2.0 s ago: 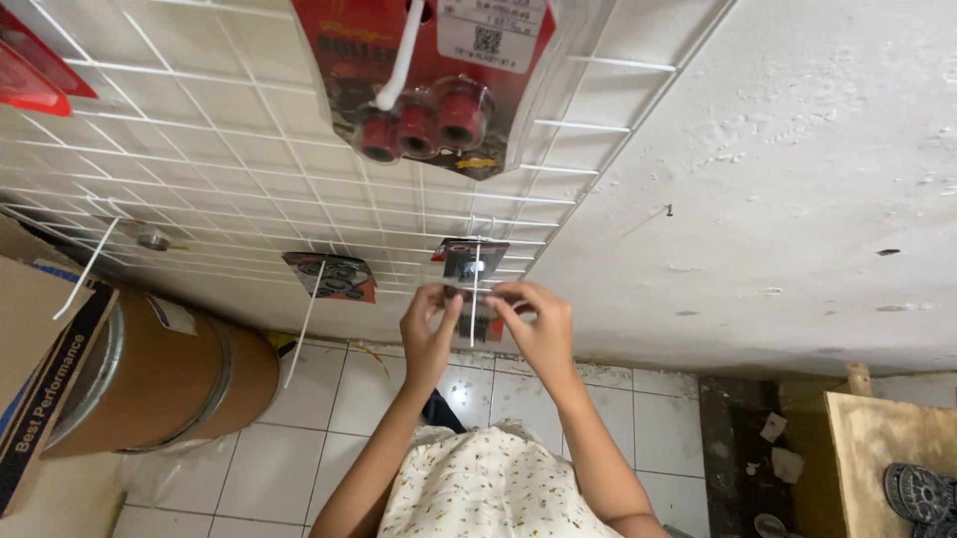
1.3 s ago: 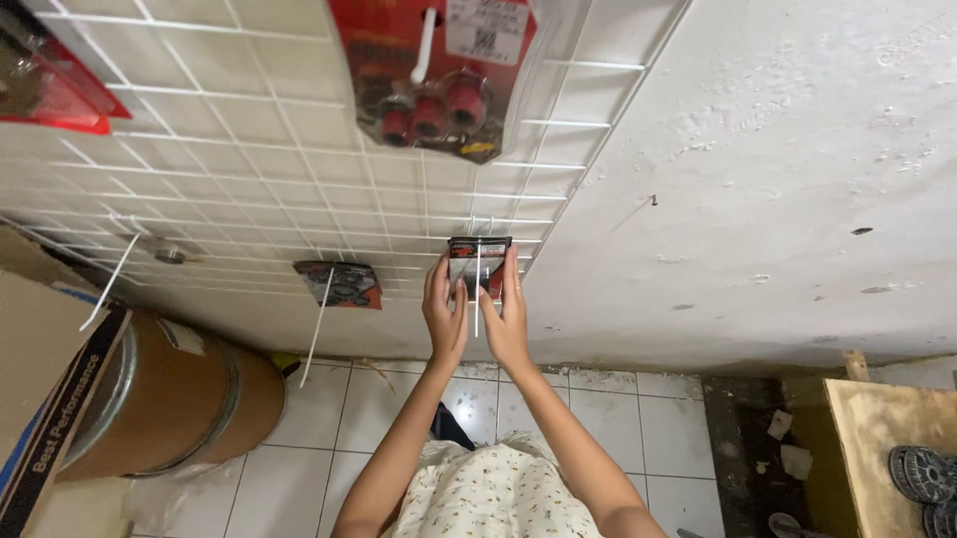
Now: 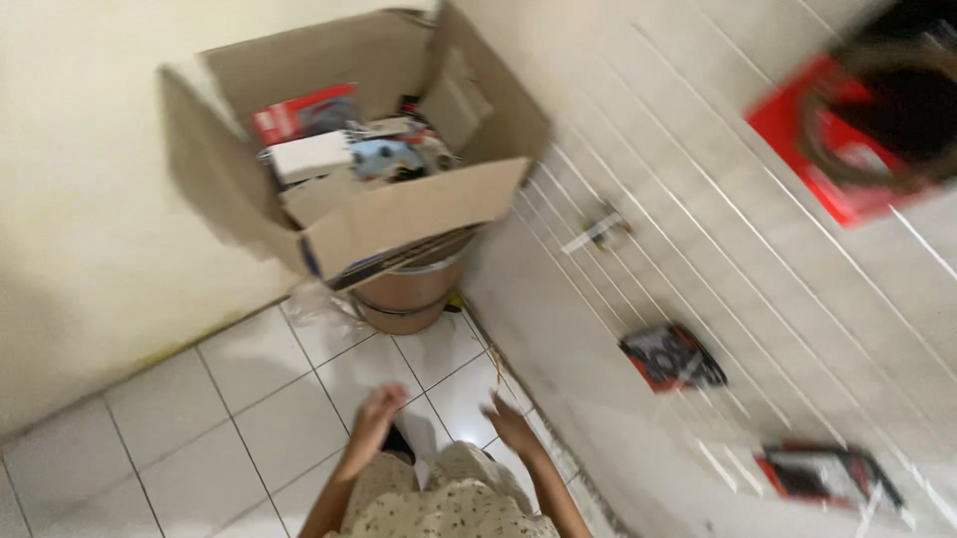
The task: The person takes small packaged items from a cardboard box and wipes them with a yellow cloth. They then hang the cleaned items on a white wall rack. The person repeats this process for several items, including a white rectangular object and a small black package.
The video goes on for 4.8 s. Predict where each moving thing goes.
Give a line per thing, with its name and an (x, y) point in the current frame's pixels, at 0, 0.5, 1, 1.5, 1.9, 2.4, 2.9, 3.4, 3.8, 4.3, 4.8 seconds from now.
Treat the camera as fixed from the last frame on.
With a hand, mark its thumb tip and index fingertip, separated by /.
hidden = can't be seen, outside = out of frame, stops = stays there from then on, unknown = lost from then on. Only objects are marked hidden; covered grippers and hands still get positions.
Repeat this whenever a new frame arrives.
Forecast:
yellow cloth with black trim: hidden (321, 152) (321, 152) (354, 201) (314, 114) (308, 143) (335, 155) (323, 191) (336, 190) (304, 154) (216, 113)
black blister pack with white card back: (321, 199) (321, 199) (321, 199) (321, 199) (321, 199) (321, 199) (321, 199) (321, 199) (321, 199) (294, 183) (268, 174)
left hand: (399, 397)/(408, 397) (222, 261)/(240, 255) (270, 185)/(270, 171) (290, 199)/(298, 201) (293, 198)/(304, 201) (296, 203)/(307, 208) (301, 205)/(311, 210) (284, 186)/(296, 190) (246, 157)/(260, 162) (251, 164)/(227, 147) (234, 130)/(199, 94)
right hand: (483, 408)/(493, 390) (291, 120)/(274, 98) (304, 109)/(304, 87) (357, 212)/(336, 211) (319, 116)/(317, 88) (300, 156)/(307, 125) (338, 150)/(334, 138) (309, 205)/(310, 189) (324, 186)/(319, 180) (298, 152)/(296, 149) (230, 127)/(205, 112)

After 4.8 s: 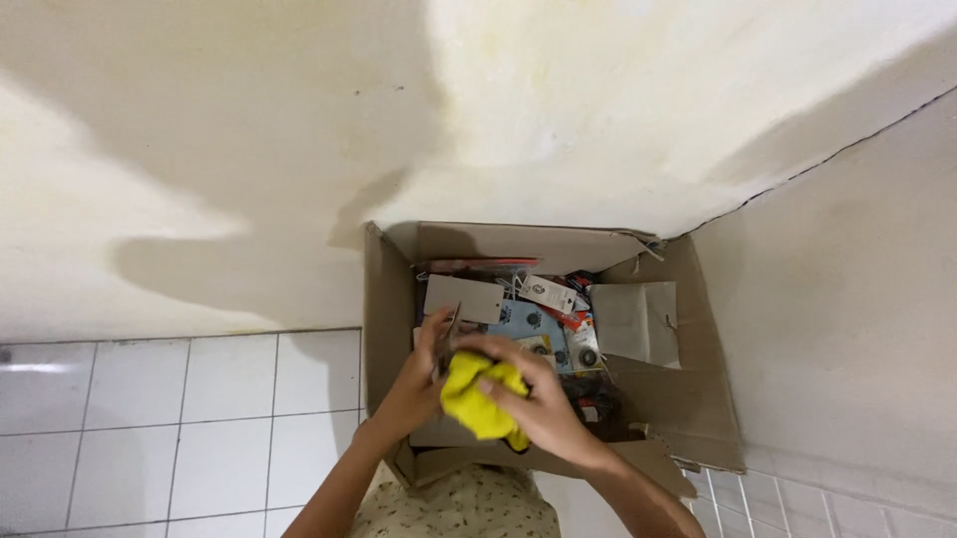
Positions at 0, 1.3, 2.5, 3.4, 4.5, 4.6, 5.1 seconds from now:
yellow cloth with black trim: (481, 395) (493, 363) (481, 380) (496, 369) (446, 426) (449, 425) (450, 419)
black blister pack with white card back: (446, 344) (455, 388) (444, 367) (434, 390) (417, 337) (429, 343) (422, 344)
left hand: (473, 379)/(450, 306) (424, 346)/(468, 344) (414, 357)/(457, 313) (410, 348)/(460, 363) (353, 320)/(427, 288) (379, 334)/(437, 302) (383, 359)/(412, 294)
right hand: (477, 391)/(459, 360) (473, 365)/(491, 331) (470, 376)/(480, 347) (480, 366)/(492, 341) (426, 423)/(444, 396) (428, 420)/(448, 393) (432, 409)/(454, 395)

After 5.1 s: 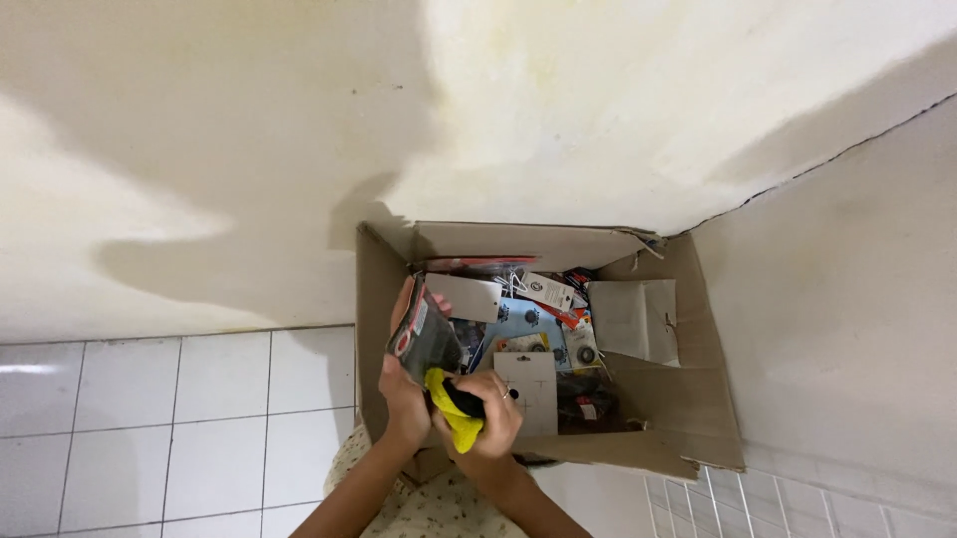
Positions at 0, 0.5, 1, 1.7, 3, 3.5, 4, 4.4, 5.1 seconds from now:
yellow cloth with black trim: (455, 408) (481, 397) (484, 381) (474, 397) (494, 386) (452, 423) (489, 390) (465, 397) (477, 385)
black blister pack with white card back: (423, 335) (446, 360) (410, 347) (458, 348) (442, 363) (418, 338) (435, 349) (445, 341) (443, 368)
left hand: (385, 350)/(411, 285) (433, 391)/(454, 318) (339, 327)/(424, 295) (437, 325)/(482, 338) (394, 325)/(465, 323) (351, 323)/(430, 292) (379, 321)/(458, 310) (396, 328)/(474, 317) (414, 330)/(468, 304)
right hand: (436, 399)/(457, 384) (468, 376)/(482, 344) (464, 374)/(478, 348) (480, 399)/(465, 369) (479, 370)/(498, 347) (434, 423)/(452, 400) (477, 368)/(502, 352) (446, 382)/(474, 365) (473, 378)/(479, 363)

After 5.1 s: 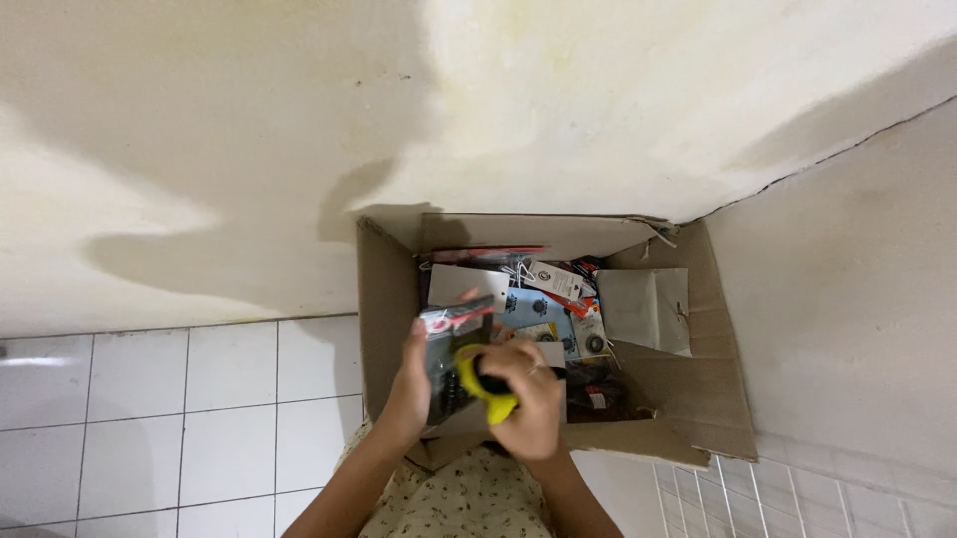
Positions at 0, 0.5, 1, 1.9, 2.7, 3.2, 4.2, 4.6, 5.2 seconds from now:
yellow cloth with black trim: (487, 381) (479, 357) (474, 364) (477, 368) (464, 414) (506, 387) (461, 401) (438, 407) (437, 419)
black blister pack with white card back: (453, 363) (458, 365) (455, 362) (421, 339) (408, 331) (424, 328) (420, 337) (434, 337) (399, 326)
left hand: (423, 325)/(478, 299) (443, 327)/(481, 302) (433, 327)/(478, 316) (361, 315)/(418, 275) (338, 327)/(381, 270) (352, 302)/(384, 266) (344, 350)/(438, 288) (369, 338)/(450, 291) (332, 333)/(402, 274)
right hand: (483, 373)/(489, 359) (462, 358)/(483, 343) (474, 344)/(492, 324) (473, 347)/(484, 336) (453, 394)/(466, 387) (481, 374)/(505, 346) (459, 379)/(461, 354) (428, 398)/(432, 363) (431, 411)/(446, 379)

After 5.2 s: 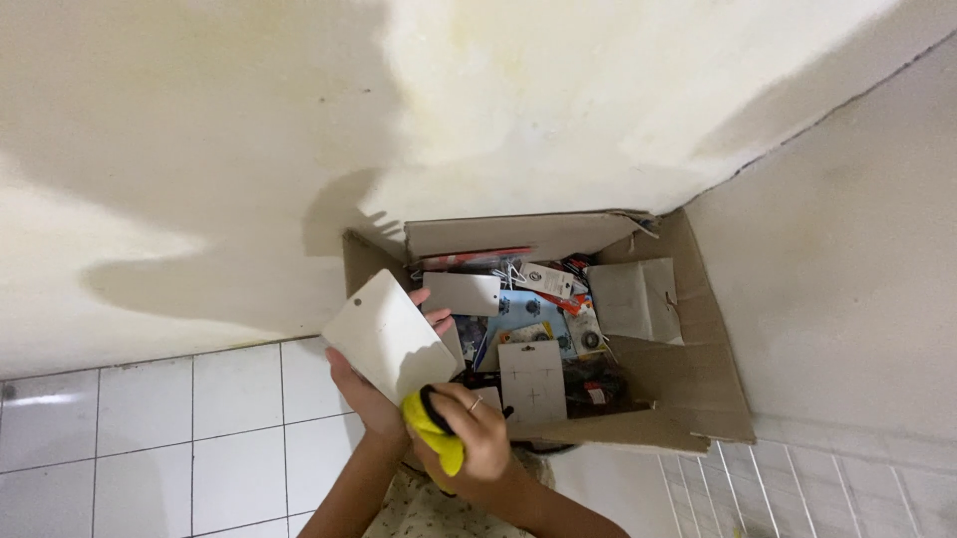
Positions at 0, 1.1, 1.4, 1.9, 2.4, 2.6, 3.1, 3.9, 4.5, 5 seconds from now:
yellow cloth with black trim: (434, 426) (637, 338) (665, 356) (631, 347) (499, 342) (470, 346) (478, 316) (472, 343) (467, 370) (472, 354)
black blister pack with white card back: (390, 338) (467, 338) (451, 330) (501, 304) (479, 322) (475, 307) (452, 346) (440, 331) (404, 319) (440, 326)
left hand: (322, 349)/(389, 286) (468, 307)/(471, 289) (463, 351)/(478, 315) (536, 268)/(553, 272) (442, 292)/(515, 287) (431, 295)/(516, 303) (423, 317)/(470, 313) (413, 310)/(480, 288) (345, 290)/(440, 246) (411, 289)/(475, 266)
right hand: (428, 418)/(440, 385) (636, 334)/(679, 317) (655, 345)/(716, 352) (648, 355)/(667, 324) (491, 346)/(495, 311) (458, 366)/(458, 328) (475, 344)/(469, 313) (450, 373)/(468, 320) (465, 381)/(462, 339) (468, 365)/(466, 330)

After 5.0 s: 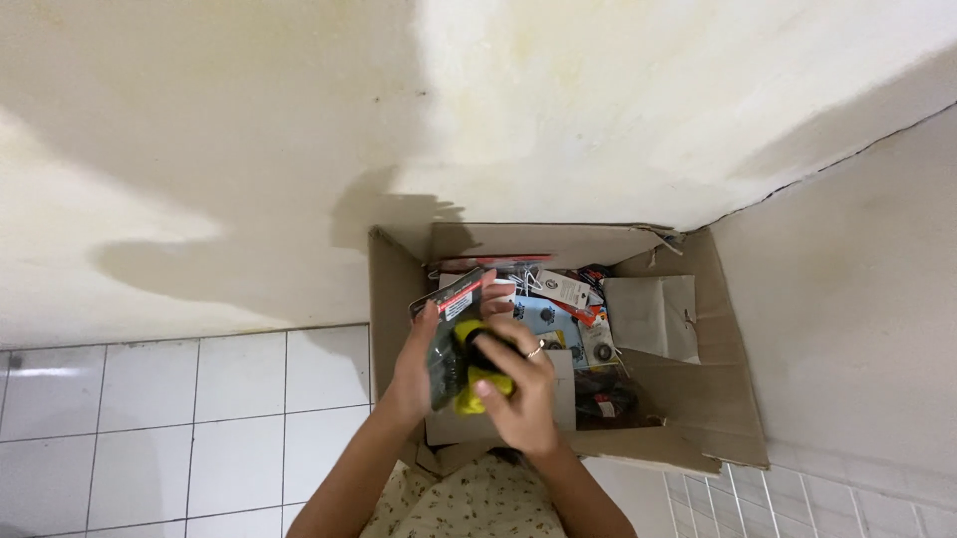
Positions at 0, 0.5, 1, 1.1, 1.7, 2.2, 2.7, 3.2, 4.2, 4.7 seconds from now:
yellow cloth with black trim: (480, 366) (460, 401) (454, 415) (477, 401) (468, 401) (495, 420) (500, 362) (486, 371) (461, 352) (488, 328)
black blister pack with white card back: (452, 338) (397, 321) (416, 327) (416, 328) (411, 326) (486, 311) (414, 316) (408, 315) (427, 325) (467, 344)
left hand: (423, 296)/(490, 275) (319, 310)/(403, 244) (323, 296)/(400, 248) (333, 293)/(405, 247) (328, 297)/(407, 250) (440, 362)/(458, 309) (333, 304)/(425, 259) (329, 309)/(410, 256) (367, 318)/(446, 281) (428, 325)/(468, 306)
right hand: (476, 379)/(475, 340) (455, 413)/(450, 379) (446, 435)/(453, 412) (469, 407)/(465, 388) (458, 414)/(463, 390) (513, 364)/(501, 362) (498, 373)/(495, 350) (482, 383)/(475, 373) (462, 382)/(443, 363) (495, 372)/(479, 325)

